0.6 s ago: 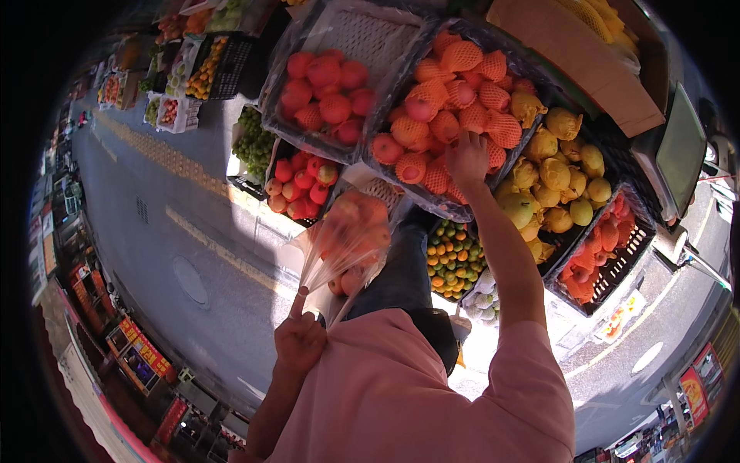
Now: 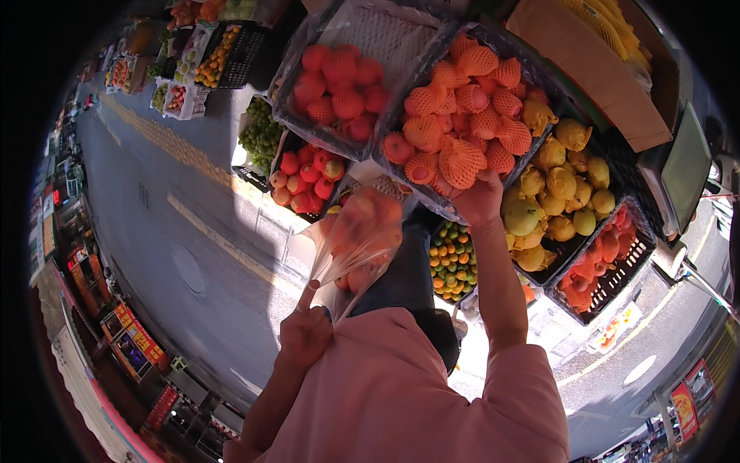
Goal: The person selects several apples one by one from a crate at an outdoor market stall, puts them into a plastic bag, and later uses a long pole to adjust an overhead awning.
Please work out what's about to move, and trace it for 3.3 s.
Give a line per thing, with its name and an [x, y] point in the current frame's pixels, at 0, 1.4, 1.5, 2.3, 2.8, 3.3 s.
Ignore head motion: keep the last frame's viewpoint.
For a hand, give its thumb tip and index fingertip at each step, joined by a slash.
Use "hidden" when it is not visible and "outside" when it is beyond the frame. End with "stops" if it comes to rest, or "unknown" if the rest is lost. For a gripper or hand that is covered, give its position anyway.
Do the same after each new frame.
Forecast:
clear plastic bag of apples: [358, 241] [359, 238] [358, 238] [344, 243] [330, 243] [343, 242]
pale apple in orange foam net: [423, 133] [423, 133] [423, 128] [402, 188] [326, 286] hidden
right hand: [481, 169]/[459, 145] [415, 143]/[430, 129] [413, 139]/[432, 122] [393, 216]/[408, 156] [327, 304]/[320, 266] [352, 278]/[352, 268]

